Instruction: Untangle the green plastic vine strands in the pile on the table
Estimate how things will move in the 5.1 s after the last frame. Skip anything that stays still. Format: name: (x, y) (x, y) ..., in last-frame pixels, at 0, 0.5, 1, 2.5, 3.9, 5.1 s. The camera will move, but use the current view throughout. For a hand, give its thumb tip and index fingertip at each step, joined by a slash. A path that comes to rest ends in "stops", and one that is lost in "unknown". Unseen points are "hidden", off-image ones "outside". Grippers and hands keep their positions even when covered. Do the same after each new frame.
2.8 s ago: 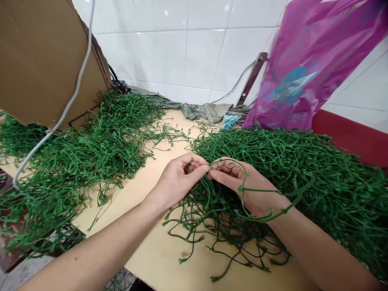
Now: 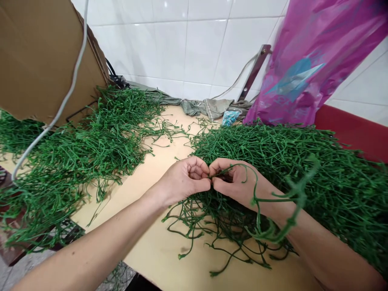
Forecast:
long branched green plastic vine strand: (267, 202) (234, 196) (215, 182) hidden hidden hidden
short green plastic vine sprig: hidden hidden hidden (201, 160) (151, 173) hidden
left hand: (214, 186)/(208, 176) (210, 166)/(208, 162) (211, 166)/(207, 160) (213, 152)/(204, 162) (162, 126)/(167, 123) (148, 137)/(149, 131)
right hand: (213, 184)/(212, 182) (220, 172)/(214, 168) (210, 164)/(211, 171) (258, 136)/(244, 134) (203, 183)/(193, 171) (199, 190)/(186, 175)

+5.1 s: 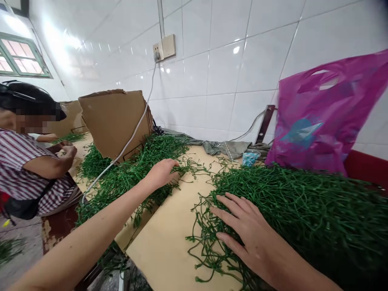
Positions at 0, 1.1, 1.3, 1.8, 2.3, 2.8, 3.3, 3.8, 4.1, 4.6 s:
small bunch of green plastic vine strands: (189, 168) (205, 147) (204, 137) (233, 183) (243, 182) (247, 180) (235, 179) (231, 182) (237, 189) (231, 181)
left hand: (178, 173)/(179, 168) (204, 143)/(203, 150) (202, 120)/(207, 128) (232, 151)/(238, 164) (245, 193)/(236, 163) (241, 182)/(240, 184) (233, 175)/(231, 183) (233, 178)/(231, 186) (242, 187)/(233, 197) (231, 178)/(227, 190)
right hand: (222, 228)/(209, 211) (240, 213)/(224, 206) (249, 201)/(236, 196) (240, 188)/(239, 194) (249, 181)/(251, 187) (290, 177)/(285, 177) (273, 187)/(265, 189) (272, 184)/(266, 187) (290, 178)/(283, 184) (281, 178)/(274, 174)

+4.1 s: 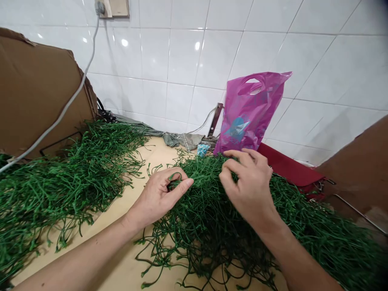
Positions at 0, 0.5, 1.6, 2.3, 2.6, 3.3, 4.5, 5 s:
small bunch of green plastic vine strands: (187, 183) (182, 175) (204, 182) (191, 181) (194, 180) (185, 176) (193, 182) (200, 181)
left hand: (191, 179)/(183, 191) (182, 171)/(178, 184) (203, 186)/(189, 199) (188, 177)/(184, 193) (189, 183)/(190, 169) (184, 175)/(183, 182) (190, 184)/(190, 186) (196, 186)/(194, 192)
right hand: (228, 167)/(223, 171) (222, 168)/(218, 164) (223, 172)/(221, 176) (214, 174)/(210, 171) (204, 180)/(201, 181) unknown

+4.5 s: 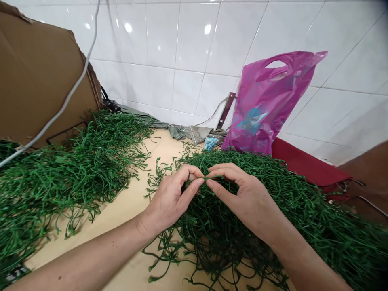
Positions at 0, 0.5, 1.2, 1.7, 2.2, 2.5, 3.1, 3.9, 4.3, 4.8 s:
small bunch of green plastic vine strands: (204, 177) (211, 177) (195, 174) (205, 177) (210, 178) (210, 177) (194, 176) (203, 178) (209, 176) (191, 184)
left hand: (200, 179)/(201, 182) (208, 182)/(204, 187) (196, 169)/(195, 175) (201, 177)/(198, 182) (206, 182)/(203, 189) (203, 178)/(199, 186) (194, 168)/(190, 180) (200, 184)/(198, 188) (202, 185)/(203, 189) (188, 168)/(193, 169)
right hand: (209, 180)/(207, 181) (225, 176)/(221, 178) (239, 165)/(234, 160) (215, 176)/(212, 180) (229, 176)/(222, 179) (225, 177)/(220, 182) (245, 165)/(240, 160) (219, 176)/(215, 180) (229, 173)/(221, 174) (249, 162)/(239, 157)

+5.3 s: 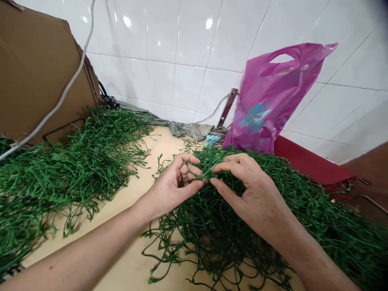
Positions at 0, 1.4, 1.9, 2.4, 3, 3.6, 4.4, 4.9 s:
small bunch of green plastic vine strands: (200, 173) (199, 171) (197, 171) (204, 176) (203, 176) (196, 168) (190, 188) (190, 184)
left hand: (205, 184)/(198, 166) (197, 171)/(188, 154) (194, 177)/(195, 169) (195, 179)/(199, 181) (202, 180)/(201, 173) (196, 167)/(199, 171) (192, 162)/(197, 174) (194, 165)/(198, 175)
right hand: (216, 176)/(213, 174) (212, 177)/(208, 182) (207, 179)/(204, 185) (224, 174)/(222, 167) (217, 172)/(216, 184) (214, 177)/(211, 166) (203, 183)/(201, 191) (224, 165)/(220, 164)

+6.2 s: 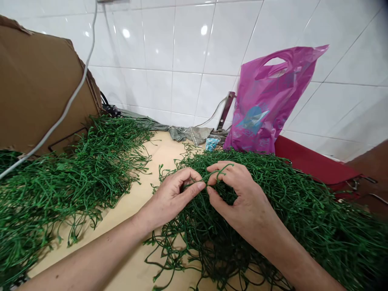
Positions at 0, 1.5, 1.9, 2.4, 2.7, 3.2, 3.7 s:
small bunch of green plastic vine strands: (206, 183) (198, 178) (201, 177) (204, 178) (209, 184) (220, 197) (196, 178)
left hand: (204, 182)/(200, 189) (204, 177)/(196, 186) (203, 176)/(200, 178) (209, 182)/(199, 181) (208, 187)/(206, 192) (220, 200)/(221, 206) (199, 168)/(194, 171)
right hand: (213, 185)/(210, 190) (262, 162)/(257, 164) (215, 180)/(211, 180) (209, 182)/(205, 183) (217, 185)/(217, 195) (230, 198)/(243, 213) (261, 176)/(253, 181)

